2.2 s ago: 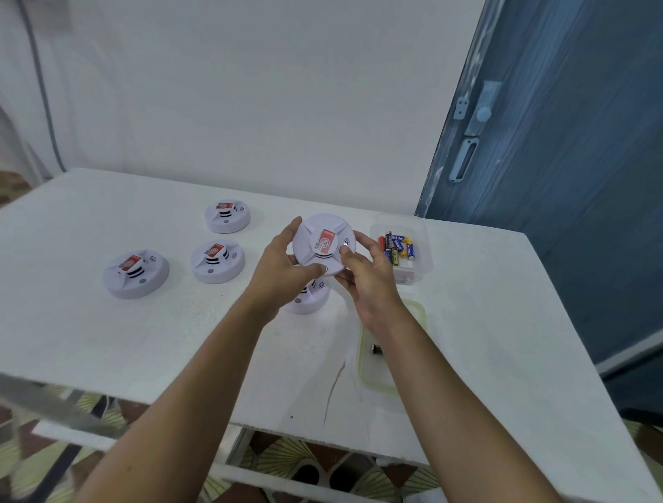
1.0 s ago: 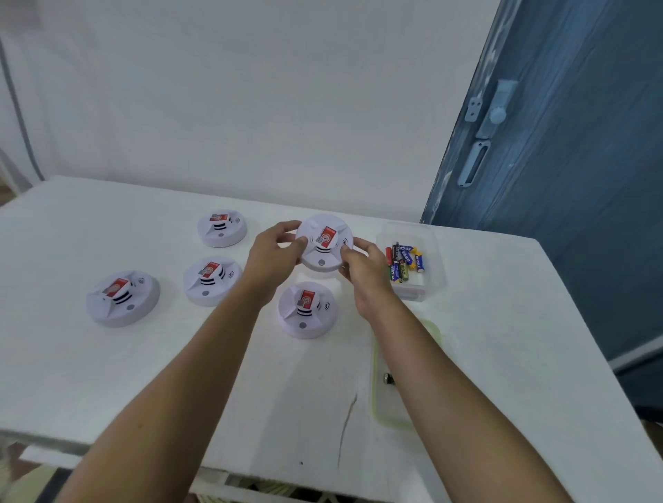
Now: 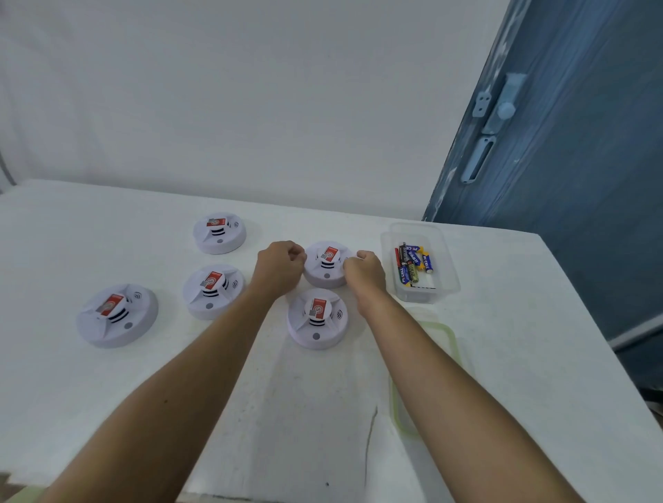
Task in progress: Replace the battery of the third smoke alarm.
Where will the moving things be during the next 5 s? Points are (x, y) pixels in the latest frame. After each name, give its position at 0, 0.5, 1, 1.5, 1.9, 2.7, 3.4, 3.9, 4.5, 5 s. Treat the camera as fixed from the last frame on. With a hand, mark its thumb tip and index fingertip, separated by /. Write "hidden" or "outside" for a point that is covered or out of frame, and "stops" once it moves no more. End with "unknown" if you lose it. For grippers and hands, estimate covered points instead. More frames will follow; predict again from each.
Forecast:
white round smoke alarm: (214, 290) (216, 290) (218, 290) (238, 247) (292, 265) (319, 285) (363, 303) (374, 307) (440, 304) (460, 313)
white plastic mounting plate: hidden hidden hidden hidden (279, 265) (312, 290) (255, 354) (260, 361) (266, 371) (266, 371)
blue and yellow AA battery: hidden hidden hidden hidden hidden hidden (356, 330) (370, 336) (439, 326) (462, 339)
blue and yellow AA battery: hidden hidden hidden hidden hidden hidden (354, 312) (365, 316) (429, 310) (449, 322)
left hand: (301, 254)/(302, 255) (246, 265)/(244, 262) (215, 275)/(191, 269) (252, 261)/(225, 230) (286, 277)/(289, 263) (321, 292)/(302, 266) (273, 354)/(240, 341) (331, 317)/(313, 293) (437, 327)/(417, 296) (460, 344)/(435, 306)
right hand: (351, 268)/(351, 256) (273, 270)/(265, 250) (240, 284)/(224, 290) (274, 236)/(251, 239) (309, 232)/(279, 246) (324, 249)/(308, 246) (384, 270)/(362, 268) (399, 274)/(371, 275) (471, 278)/(432, 267) (484, 284)/(457, 278)

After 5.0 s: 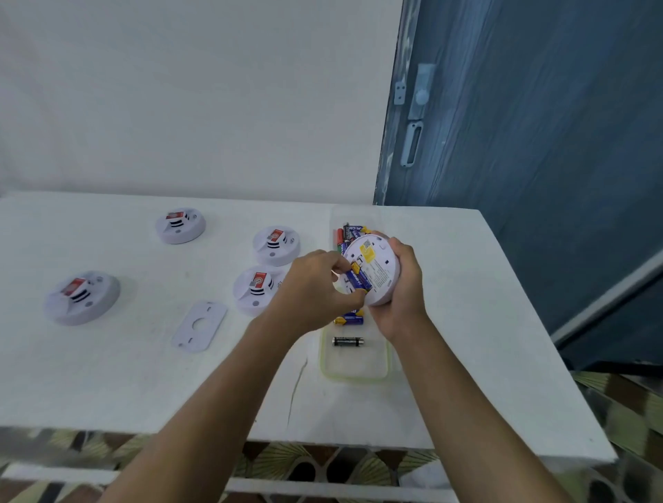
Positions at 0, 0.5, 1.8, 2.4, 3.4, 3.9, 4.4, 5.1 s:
white round smoke alarm: (370, 269) (368, 272) (395, 277) (383, 276) (380, 275) (381, 275) (408, 274) (419, 272)
blue and yellow AA battery: (353, 281) (356, 285) (332, 322) (347, 343) stops
blue and yellow AA battery: (359, 276) (361, 279) (386, 283) (373, 281) (370, 281) (366, 273) (361, 258) (353, 301)
left hand: (365, 292)/(348, 264) (361, 294)/(348, 293) (342, 328)/(347, 311) (379, 291)/(366, 263) (376, 292)/(359, 273) (375, 271)/(360, 259) (355, 266)/(366, 248) (354, 281)/(364, 282)
right hand: (386, 241)/(364, 238) (380, 242)/(362, 241) (416, 252)/(395, 248) (406, 250)/(381, 242) (401, 249)/(378, 242) (398, 249)/(382, 242) (424, 251)/(410, 242) (440, 250)/(425, 243)

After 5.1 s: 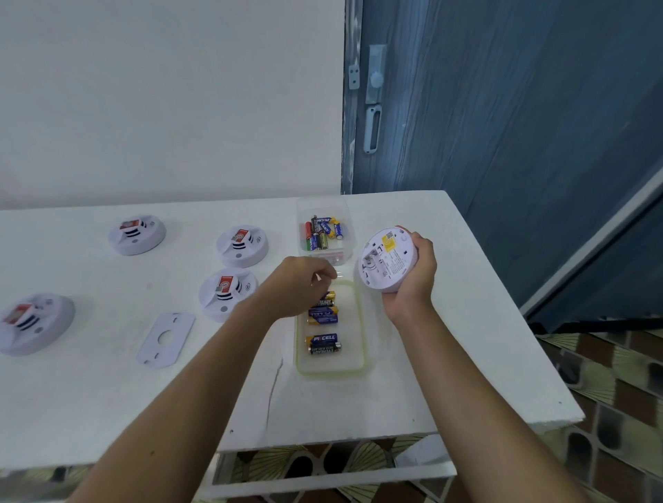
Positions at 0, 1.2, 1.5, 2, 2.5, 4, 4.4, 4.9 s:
white round smoke alarm: (387, 259) (395, 236) (392, 234) (388, 238) (386, 241) (394, 228) (392, 231) (389, 237)
blue and yellow AA battery: hidden hidden (352, 188) (367, 229) (374, 247) (385, 232) (383, 234) (377, 239)
left hand: (324, 275)/(334, 275) (338, 200)/(332, 218) (360, 190)/(345, 193) (368, 226)/(356, 218) (374, 230)/(369, 225) (330, 232)/(328, 230) (332, 201)/(330, 220) (362, 220)/(361, 216)
right hand: (406, 235)/(391, 229) (413, 214)/(398, 211) (415, 214)/(398, 213) (410, 217)/(386, 212) (408, 220)/(382, 212) (413, 206)/(398, 203) (411, 209)/(395, 207) (409, 215)/(390, 215)

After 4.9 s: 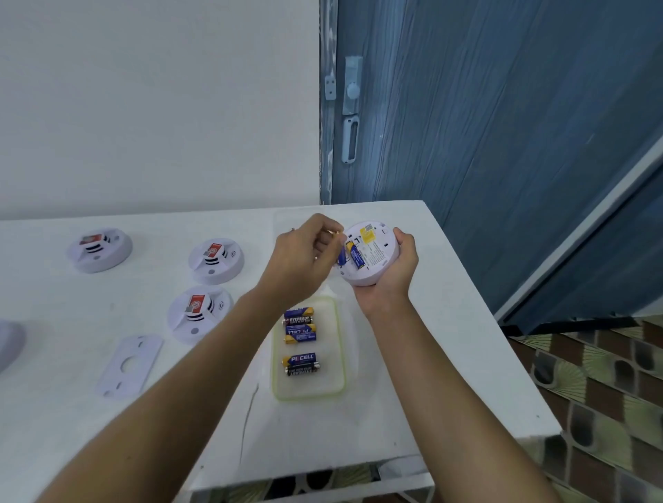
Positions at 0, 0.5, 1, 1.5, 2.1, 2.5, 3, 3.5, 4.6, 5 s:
white round smoke alarm: (367, 253) (354, 264) (327, 265) (297, 271) (220, 293) (212, 295) (212, 297) (221, 292) (213, 289) (213, 289)
white plastic mounting plate: (131, 365) (131, 365) (131, 365) (131, 365) (127, 363) (120, 345) (158, 306) (199, 294) stops
blue and yellow AA battery: (355, 255) (343, 266) (317, 271) (284, 278) (207, 300) (202, 302) (207, 309) hidden hidden hidden
blue and yellow AA battery: (341, 252) (334, 276) (308, 278) (278, 285) (200, 309) (195, 310) (201, 318) hidden hidden hidden
left hand: (338, 237)/(338, 233) (335, 284)/(337, 282) (312, 289)/(281, 292) (271, 294)/(255, 295) (152, 364)/(113, 363) (127, 336)/(121, 353) (159, 291)/(160, 263) (212, 291)/(196, 271) (215, 293)/(195, 269) (215, 300)/(201, 270)
right hand: (387, 230)/(368, 231) (373, 239)/(354, 244) (348, 240)/(326, 237) (314, 244)/(292, 240) (240, 261)/(211, 264) (233, 264)/(204, 267) (229, 264)/(199, 266) (233, 262)/(209, 264) (233, 255)/(207, 257) (224, 252)/(199, 256)

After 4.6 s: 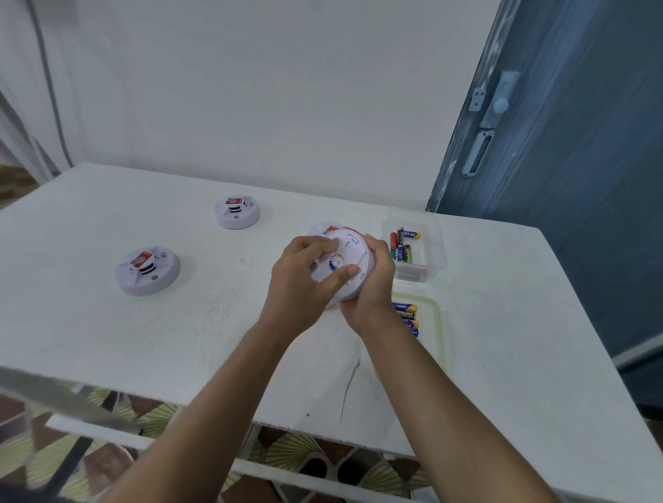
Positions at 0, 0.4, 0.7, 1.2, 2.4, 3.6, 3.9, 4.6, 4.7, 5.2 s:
white round smoke alarm: (343, 264) (344, 265) (341, 271) (344, 275) (352, 249) (354, 248) (353, 248) (342, 247) (333, 249) (273, 254)
left hand: (352, 268)/(335, 243) (351, 274)/(340, 245) (348, 279)/(341, 253) (337, 303)/(338, 271) (351, 268)/(337, 222) (353, 267)/(327, 221) (351, 268)/(326, 221) (336, 262)/(327, 226) (318, 248)/(320, 227) (251, 241)/(256, 238)
right hand: (366, 239)/(337, 235) (362, 234)/(331, 233) (355, 242)/(322, 243) (355, 255)/(324, 251) (373, 239)/(365, 227) (375, 239)/(371, 223) (374, 238)/(370, 223) (360, 238)/(361, 221) (354, 238)/(358, 224) (288, 240)/(288, 235)

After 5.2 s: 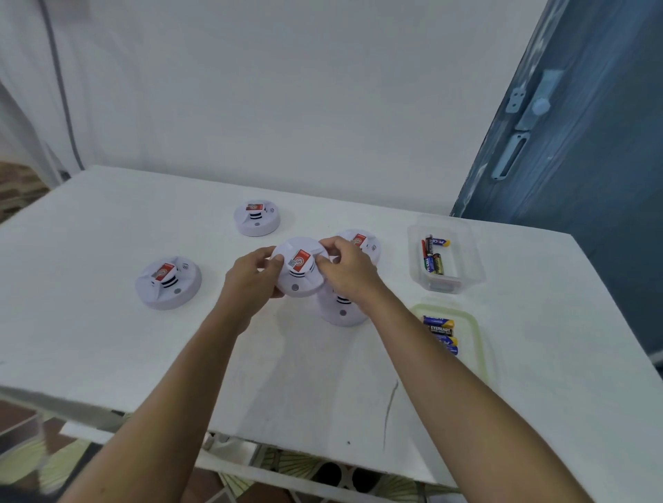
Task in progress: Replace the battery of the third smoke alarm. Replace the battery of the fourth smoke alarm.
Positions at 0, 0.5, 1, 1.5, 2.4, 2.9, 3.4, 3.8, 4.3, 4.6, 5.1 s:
white round smoke alarm: (300, 265) (289, 281) stops
white round smoke alarm: (169, 282) (169, 282) (169, 282) (169, 282) (187, 248) (264, 244) (284, 261) (310, 265) (392, 263) (434, 283) (459, 298)
white plastic mounting plate: hidden hidden hidden hidden hidden (251, 239) (273, 261) (298, 265) (349, 279) (377, 343) (372, 345)
left hand: (279, 254)/(283, 249) (270, 267)/(274, 278) (265, 271)/(267, 282) (201, 258)/(206, 251) (177, 249)/(158, 241) (249, 277)/(235, 258) (282, 282)/(270, 230) (310, 280)/(295, 241) (361, 289)/(344, 259) (391, 364)/(382, 321) (395, 358)/(376, 325)
right hand: (318, 252)/(317, 246) (311, 262)/(307, 257) (305, 265)/(304, 259) (238, 275)/(225, 259) (203, 252)/(210, 250) (280, 214)/(249, 222) (295, 227)/(268, 229) (319, 230)/(296, 233) (412, 237)/(389, 230) (466, 260)/(438, 249) (492, 276)/(457, 263)

